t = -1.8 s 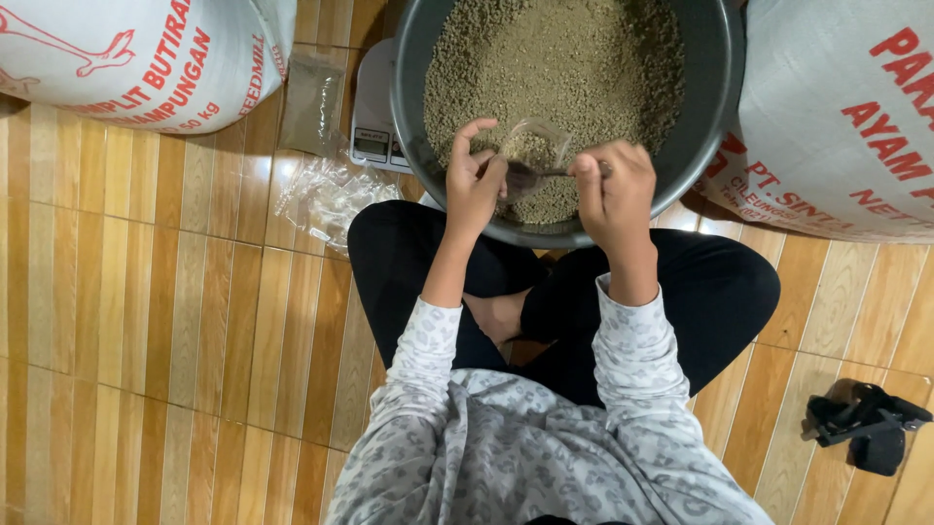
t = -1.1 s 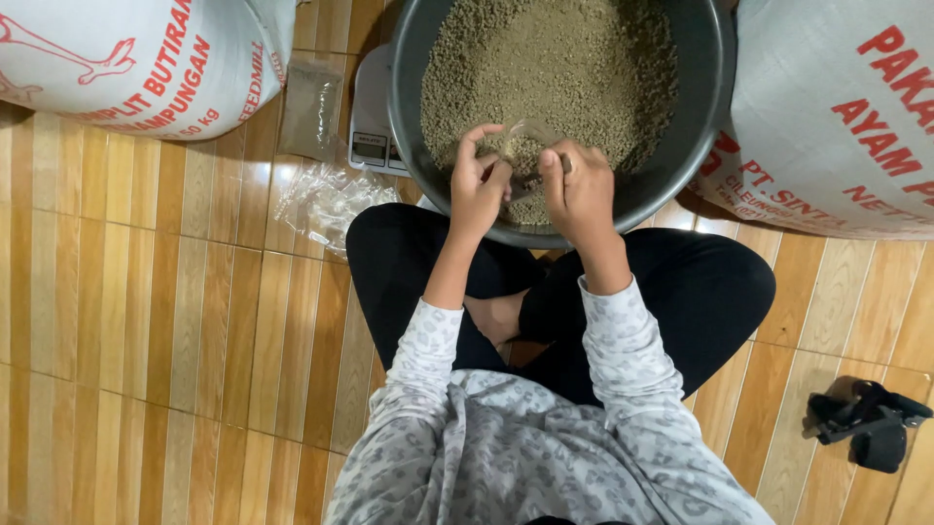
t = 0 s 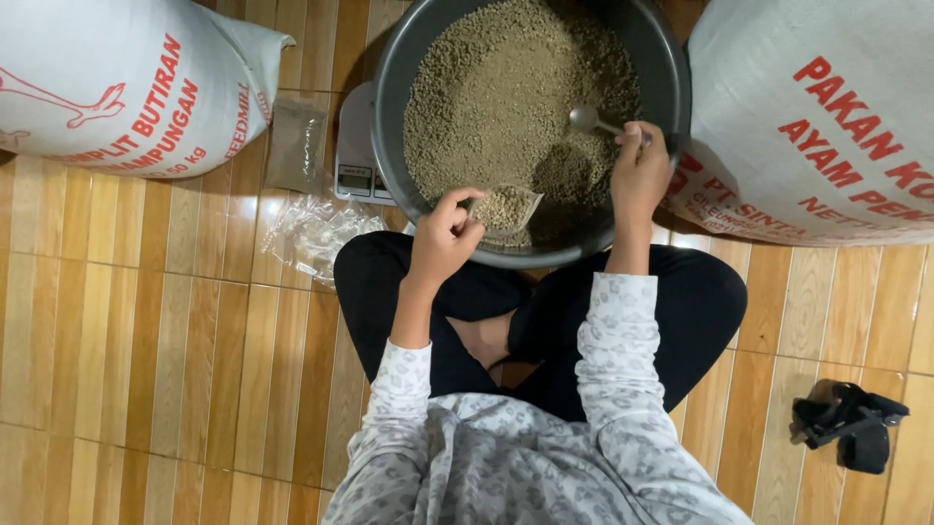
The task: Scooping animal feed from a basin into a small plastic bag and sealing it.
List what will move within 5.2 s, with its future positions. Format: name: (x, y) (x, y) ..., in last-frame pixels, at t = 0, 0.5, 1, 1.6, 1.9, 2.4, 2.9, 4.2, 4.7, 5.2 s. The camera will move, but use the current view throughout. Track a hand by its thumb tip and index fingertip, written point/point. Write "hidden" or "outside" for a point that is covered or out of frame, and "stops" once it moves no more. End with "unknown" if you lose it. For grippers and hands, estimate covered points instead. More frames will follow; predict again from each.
small clear plastic bag of feed: (504, 213) (502, 231) (501, 235) (495, 216) (491, 218) (493, 219) (497, 214) (493, 218) (484, 219) (482, 220)
long metal spoon: (607, 127) (577, 137) (569, 145) (578, 173) (531, 191) (567, 211) (627, 159) (548, 141) (543, 184) (542, 203)
left hand: (472, 220)/(482, 196) (463, 230)/(480, 211) (469, 216)/(461, 216) (463, 201)/(468, 212) (458, 196)/(468, 206) (463, 195)/(472, 197) (465, 201)/(473, 202) (462, 206)/(472, 202) stops
right hand: (644, 128)/(631, 129) (605, 129)/(588, 132) (618, 130)/(593, 136) (637, 139)/(618, 159) (563, 160)/(550, 180) (607, 188)/(584, 206) (689, 140)/(664, 150) (596, 131)/(581, 132) (581, 158)/(570, 164) (583, 179)/(561, 192)

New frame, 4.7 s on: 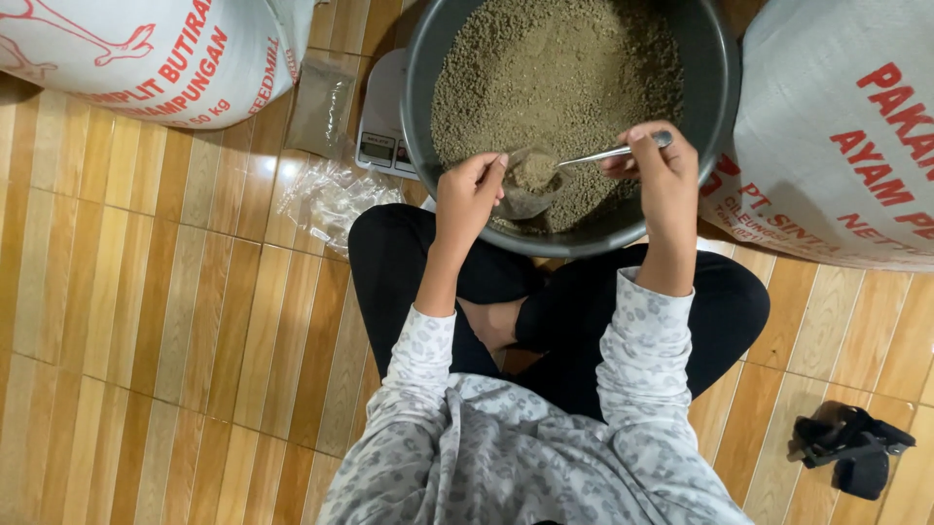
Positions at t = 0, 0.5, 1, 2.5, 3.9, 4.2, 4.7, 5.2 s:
long metal spoon: (594, 156) (597, 171) (611, 173) (631, 92) (630, 164) (695, 136) (583, 135) (582, 140)
left hand: (501, 160)/(509, 160) (503, 164)/(513, 163) (503, 170)/(514, 170) (502, 171)/(513, 169) (504, 174)/(508, 169) (506, 178)/(511, 170) stops
right hand: (639, 131)/(626, 137) (648, 147)/(618, 162) (663, 139)/(639, 159) (702, 72)/(675, 83) (675, 137)/(662, 151) (741, 113)/(727, 123) (603, 129)/(590, 128) (614, 134)/(597, 132)

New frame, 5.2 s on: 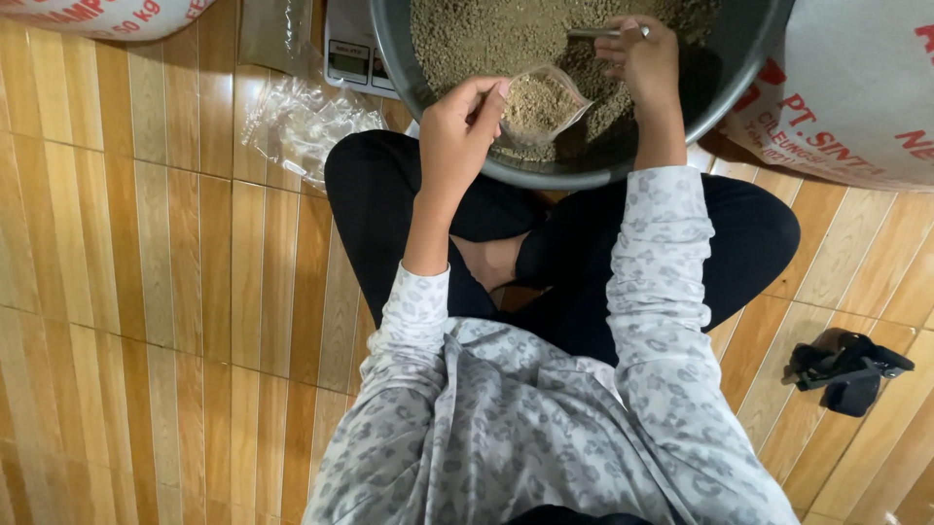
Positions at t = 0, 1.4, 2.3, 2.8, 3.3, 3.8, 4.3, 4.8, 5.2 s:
small clear plastic bag of feed: (540, 105) (538, 105) (527, 107) (530, 109) (539, 107) (542, 106) (539, 93) (540, 99) (549, 65)
long metal spoon: (591, 32) hidden (596, 70) (644, 69) (685, 49) (666, 26) stops
left hand: (504, 96)/(511, 86) (500, 92)/(505, 83) (500, 92)/(507, 84) (499, 92)/(504, 89) (500, 94)/(503, 87) (502, 72)/(518, 75) (529, 111)/(528, 47) (496, 81)/(516, 73) (505, 59)/(518, 37)
right hand: (630, 22)/(610, 20) outside/(698, 8) (662, 23)/(635, 47) (744, 16)/(708, 28) (765, 8)/(739, 17) (585, 119)/(592, 70) (575, 85)/(569, 71) (588, 74)/(578, 72) (595, 44)/(597, 47)

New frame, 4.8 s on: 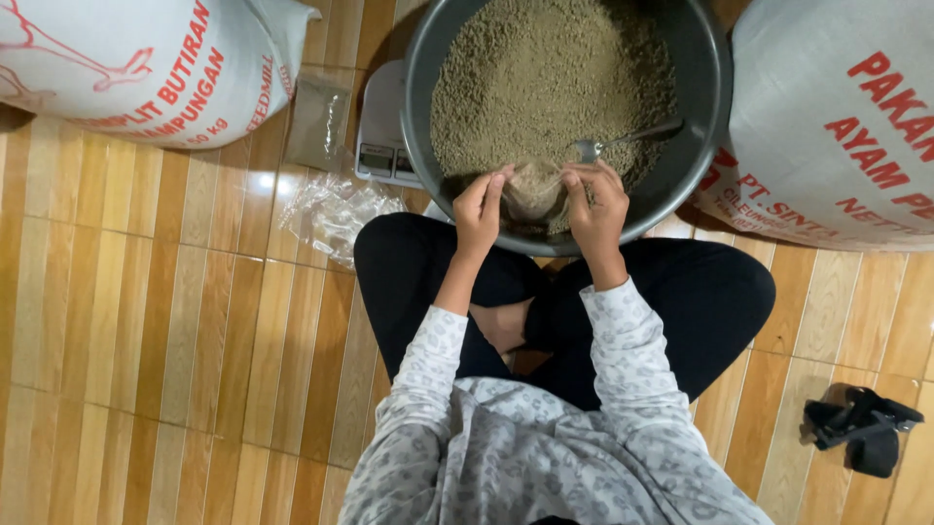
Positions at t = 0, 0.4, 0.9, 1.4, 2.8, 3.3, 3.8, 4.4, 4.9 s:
small clear plastic bag of feed: (533, 190) (537, 165) (548, 205) (556, 250) (557, 282) (554, 281) (554, 285) stops
left hand: (497, 176)/(513, 170) (503, 162)/(512, 146) (517, 193)/(524, 184) (526, 233)/(530, 229) (527, 273)/(528, 279) (527, 275)/(524, 281) (524, 279)/(525, 286) stops
right hand: (569, 171)/(562, 169) (571, 151)/(574, 153) (583, 189)/(585, 192) (590, 244)/(595, 238) (588, 291)/(588, 294) (587, 286)/(586, 290) (585, 293)/(587, 296) stops

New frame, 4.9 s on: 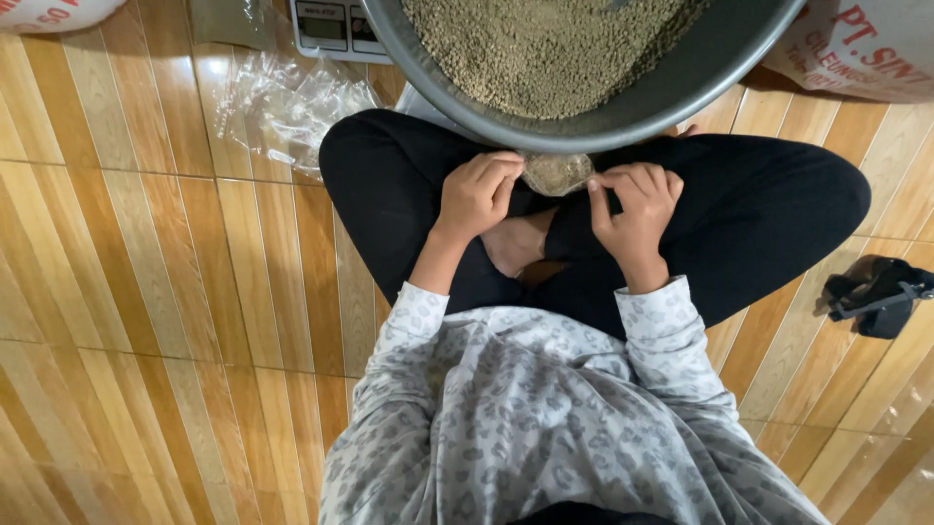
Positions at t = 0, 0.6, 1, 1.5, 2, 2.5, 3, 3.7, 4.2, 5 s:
small clear plastic bag of feed: (556, 172) (558, 169) (555, 171) (556, 167) (562, 173) (598, 107) (606, 79) (609, 108) (611, 101) (606, 96)
left hand: (517, 168)/(521, 172) (519, 168)/(528, 167) (514, 166)/(520, 166) (520, 161)/(523, 158) (520, 169)/(530, 173) (529, 105)/(543, 112) (621, 142)/(608, 14) (603, 130)/(613, 77) (567, 112)/(571, 93) (557, 121)/(559, 103)
right hand: (594, 172)/(596, 179) (594, 169)/(595, 174) (596, 175)/(598, 179) (593, 173)/(595, 170) (612, 175)/(610, 177) (675, 82)/(667, 83) (698, 62)/(692, 51) (694, 80)/(684, 71) (696, 73)/(687, 67) (616, 134)/(634, 70)

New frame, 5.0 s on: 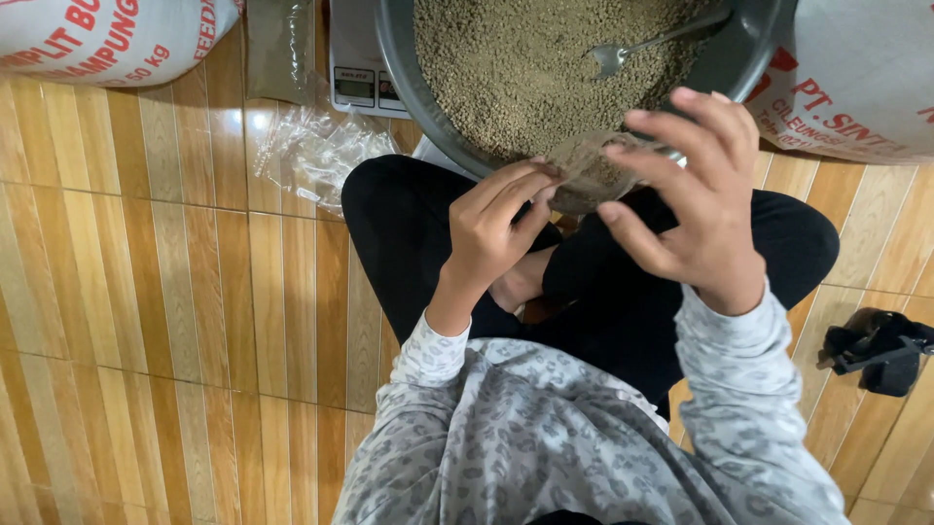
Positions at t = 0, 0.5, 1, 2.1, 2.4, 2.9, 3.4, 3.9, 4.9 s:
small clear plastic bag of feed: (591, 172) (571, 176) (572, 183) (571, 176) (564, 183) (592, 179) (587, 187) stops
left hand: (551, 189)/(552, 176) (548, 196)/(549, 182) (547, 198)/(549, 184) (558, 201)/(556, 188) (563, 204)/(557, 186) (560, 194)/(559, 181) (561, 194)/(560, 189) (596, 215)/(594, 158) (575, 185)/(584, 173)
right hand: (598, 203)/(611, 154) (576, 176)/(581, 166) (587, 169)/(574, 165) (589, 166)/(589, 171) (581, 178)/(581, 168) (626, 201)/(624, 146) (625, 175)/(629, 167) (625, 175)/(626, 170) (618, 173)/(612, 166)

